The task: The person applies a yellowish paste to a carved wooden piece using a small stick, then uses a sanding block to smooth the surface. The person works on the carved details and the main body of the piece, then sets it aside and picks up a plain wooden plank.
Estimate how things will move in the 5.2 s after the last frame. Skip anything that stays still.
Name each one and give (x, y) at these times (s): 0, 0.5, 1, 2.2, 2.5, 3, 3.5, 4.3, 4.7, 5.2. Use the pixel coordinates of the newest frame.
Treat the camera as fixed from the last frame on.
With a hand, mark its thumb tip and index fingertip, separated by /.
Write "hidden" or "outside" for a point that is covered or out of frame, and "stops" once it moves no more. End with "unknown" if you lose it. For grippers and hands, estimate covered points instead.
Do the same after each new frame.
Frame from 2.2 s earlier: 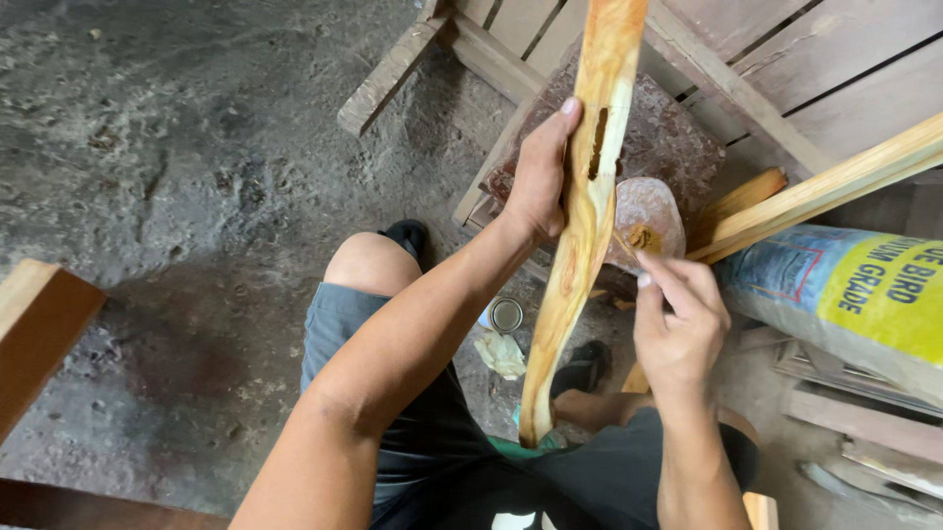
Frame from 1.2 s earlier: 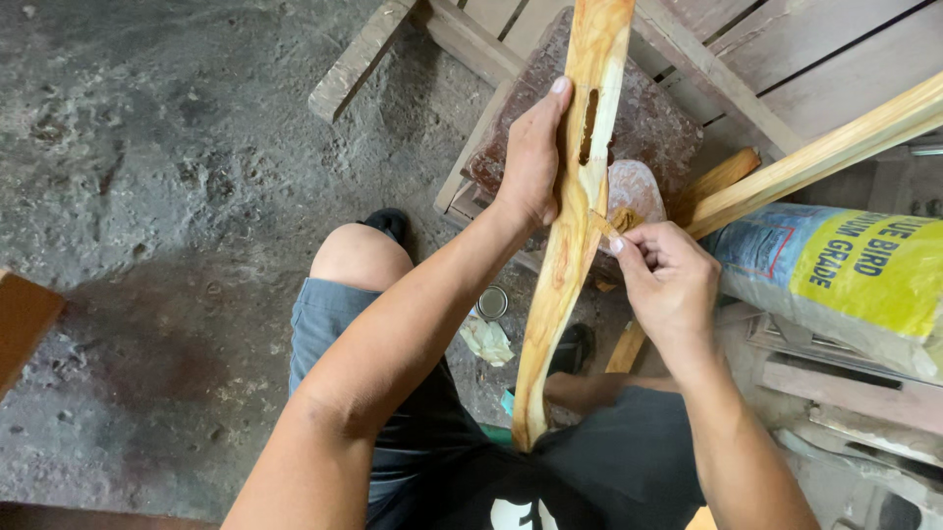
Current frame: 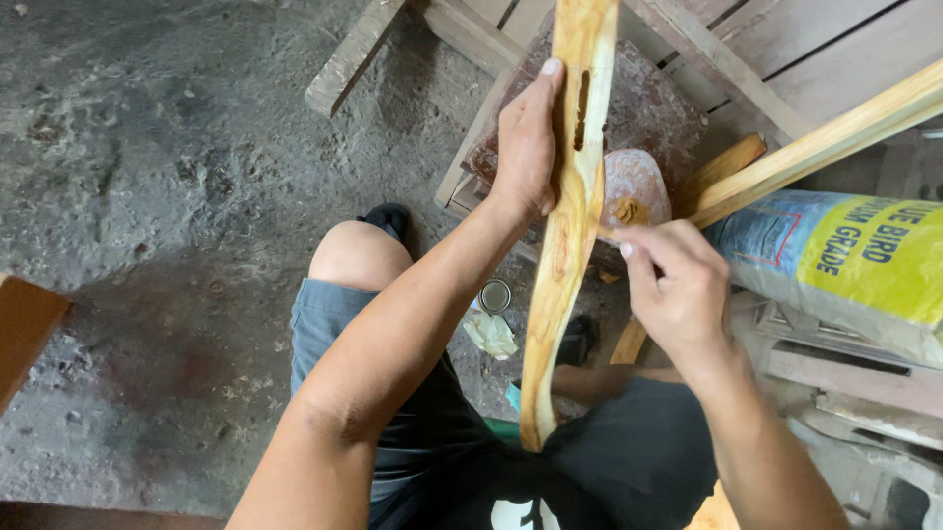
small flat putty stick: (617, 240) (621, 219) (641, 249) (612, 220) (628, 212) (653, 232) (640, 236) (629, 209) (645, 219) (641, 219)
left hand: (550, 66)/(582, 100) (552, 66)/(586, 98) (562, 67)/(596, 100) (534, 65)/(571, 87) (540, 69)/(575, 93) (527, 57)/(552, 93) (548, 58)/(563, 95) (576, 70)/(600, 94) (588, 67)/(609, 94) (587, 66)/(605, 102)
right hand: (629, 244)/(623, 233) (647, 230)/(635, 212) (646, 263)/(607, 244) (621, 223)/(623, 224) (645, 221)/(643, 207) (667, 245)/(660, 232) (641, 252)/(637, 235) (652, 226)/(638, 204) (653, 244)/(618, 222) (649, 246)/(615, 223)

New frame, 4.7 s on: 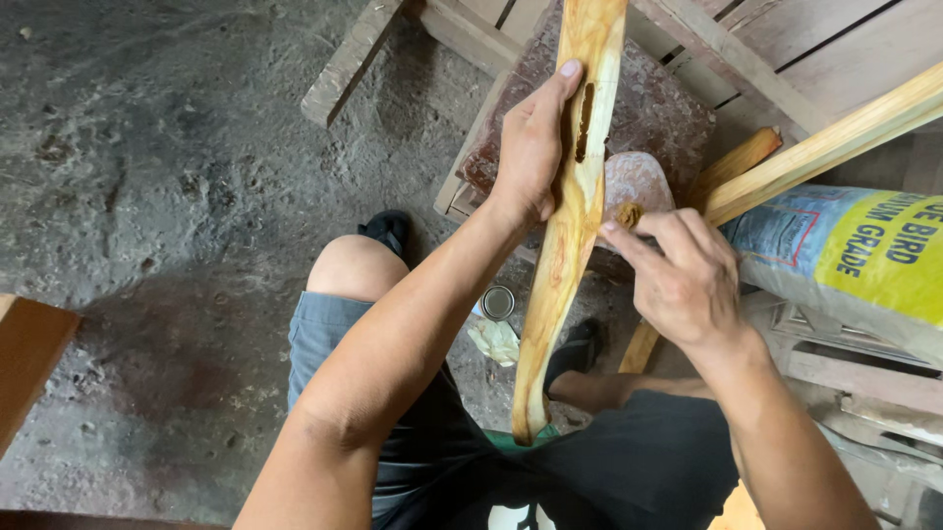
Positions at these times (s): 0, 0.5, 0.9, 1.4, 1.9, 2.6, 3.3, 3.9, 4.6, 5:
carved wooden furniture leg: (581, 180) (578, 183) (574, 181) (572, 180) (569, 184) (540, 125) (571, 146) (556, 161) (542, 161) (547, 159)
small flat putty stick: (634, 224) (630, 224) (629, 208) hidden hidden (638, 231) (619, 267) (577, 245) (613, 280) (602, 322)
left hand: (569, 69)/(593, 95) (568, 68)/(590, 103) (563, 70)/(589, 107) (558, 65)/(586, 104) (563, 69)/(591, 106) (475, 38)/(521, 47) (471, 34)/(532, 26) (559, 356)/(537, 325) (519, 339)/(474, 277) (574, 442)/(569, 390)
right hand: (643, 249)/(606, 227) (639, 251)/(603, 229) (644, 228)/(607, 215) (631, 231)/(602, 227) (631, 231)/(597, 227) (646, 251)/(645, 237) (586, 302)/(581, 265) (542, 248)/(536, 259) (598, 298)/(605, 285) (604, 345)/(598, 326)

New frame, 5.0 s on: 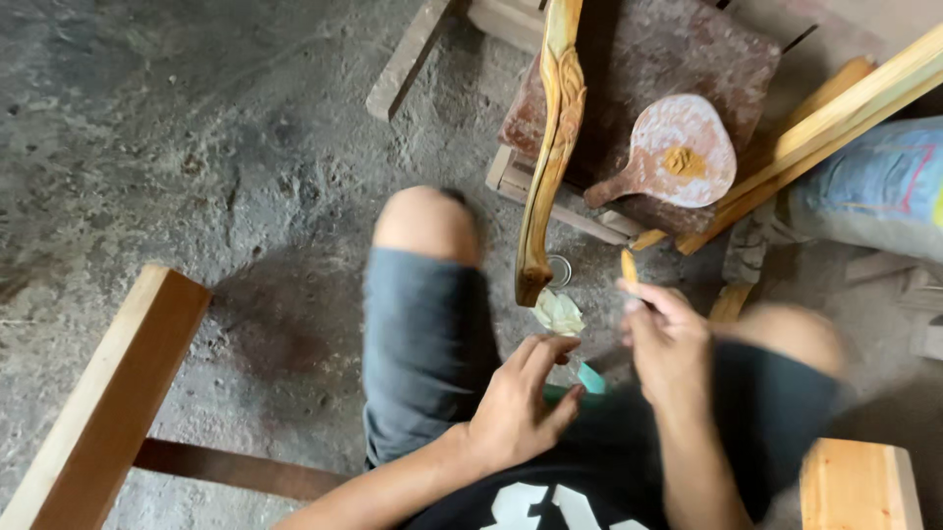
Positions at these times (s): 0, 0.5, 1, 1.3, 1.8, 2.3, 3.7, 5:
carved wooden furniture leg: (561, 110) (560, 106) (575, 111) (569, 109) (578, 111) (577, 114) (580, 123) (590, 95)
small flat putty stick: (631, 280) (623, 239) (580, 187) (578, 188) (572, 186) (549, 177) (592, 190) (707, 158)
left hand: (577, 393)/(571, 340) (562, 269)/(518, 240) (580, 257)/(549, 235) (575, 256)/(550, 238) (581, 256)/(548, 234) (582, 252)/(550, 230) (593, 258)/(566, 242) (608, 228)/(579, 186)
right hand: (632, 303)/(626, 284) (628, 254)/(628, 245) (581, 201)/(582, 190) (581, 200)/(581, 187) (576, 193)/(576, 179) (559, 191)/(559, 180) (594, 202)/(595, 186) (713, 161)/(715, 145)

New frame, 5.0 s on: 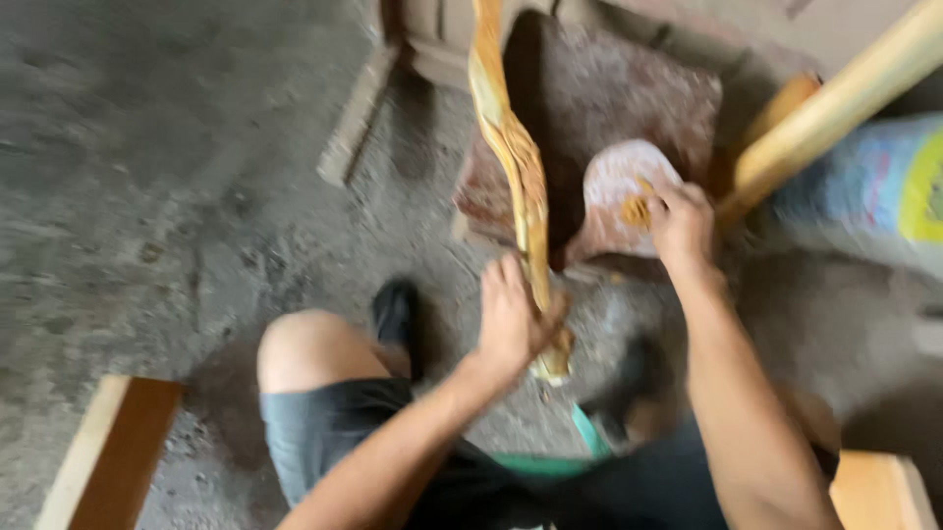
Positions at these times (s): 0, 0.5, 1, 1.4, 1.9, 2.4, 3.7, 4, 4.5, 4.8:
carved wooden furniture leg: (519, 162) outside stops
small flat putty stick: (653, 191) outside stops
left hand: (559, 292)/(523, 254) (382, 131)/(369, 102) outside outside outside outside outside outside outside outside
right hand: (658, 196)/(658, 181) (548, 101)/(551, 71) outside outside unknown

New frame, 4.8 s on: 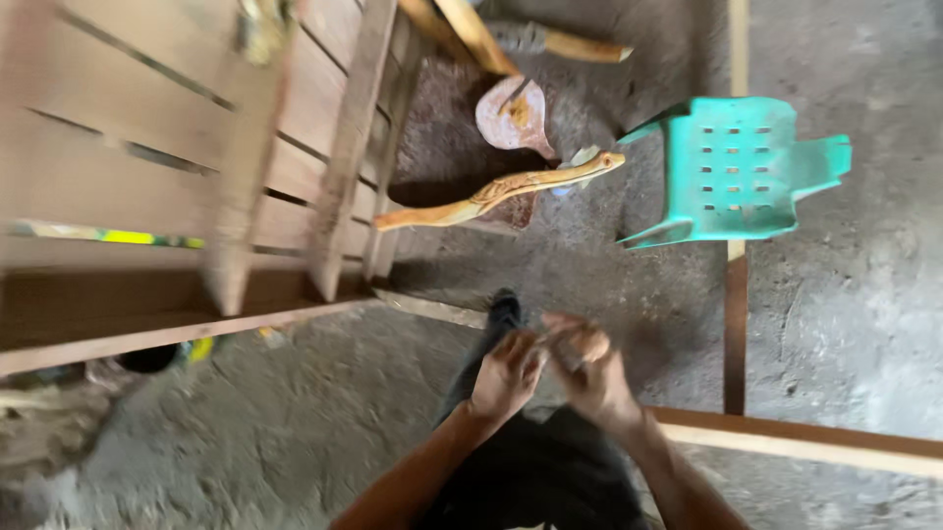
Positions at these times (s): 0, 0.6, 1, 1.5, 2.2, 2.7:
carved wooden furniture leg: (504, 188) (504, 188) (629, 222) (545, 240) (594, 243) (589, 255)
chisel with dark brown handle: (569, 346) (708, 282) (683, 173) (669, 213) (642, 237) (609, 264)
left hand: (537, 358)/(538, 337) (674, 422)/(650, 420) (523, 265)/(505, 296) (503, 191)/(471, 200) (603, 288)/(566, 285) (582, 250)/(564, 235)
right hand: (555, 354)/(559, 339) (697, 312)/(702, 295) (664, 200)/(669, 190) (642, 207)/(647, 190) (598, 218)/(583, 205) (576, 250)/(572, 234)

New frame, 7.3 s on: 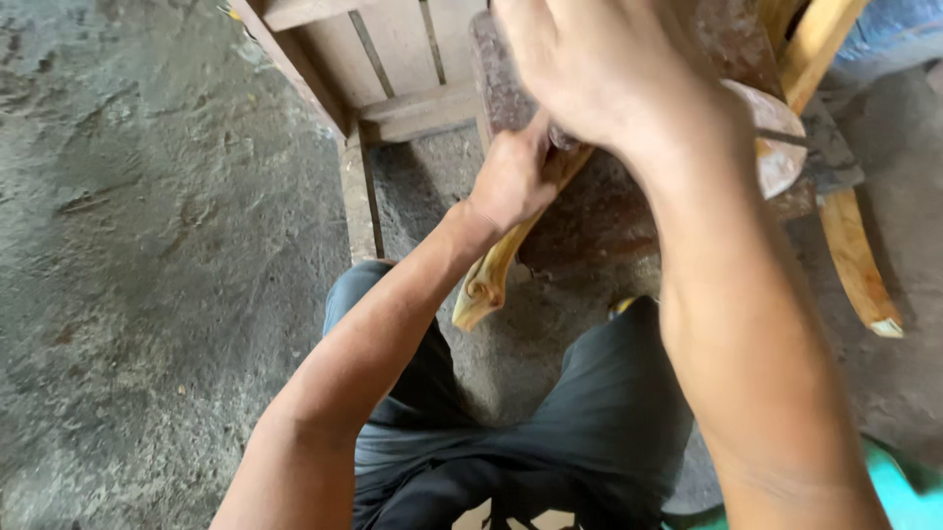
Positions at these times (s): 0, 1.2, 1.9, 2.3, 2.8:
carved wooden furniture leg: (567, 162) (586, 151) stops
chisel with dark brown handle: (561, 135) (449, 221) (407, 135) (391, 7) outside
left hand: (548, 172)/(559, 126) (469, 263)/(457, 262) (411, 194)/(402, 179) (383, 48)/(369, 15) (411, 17)/outside

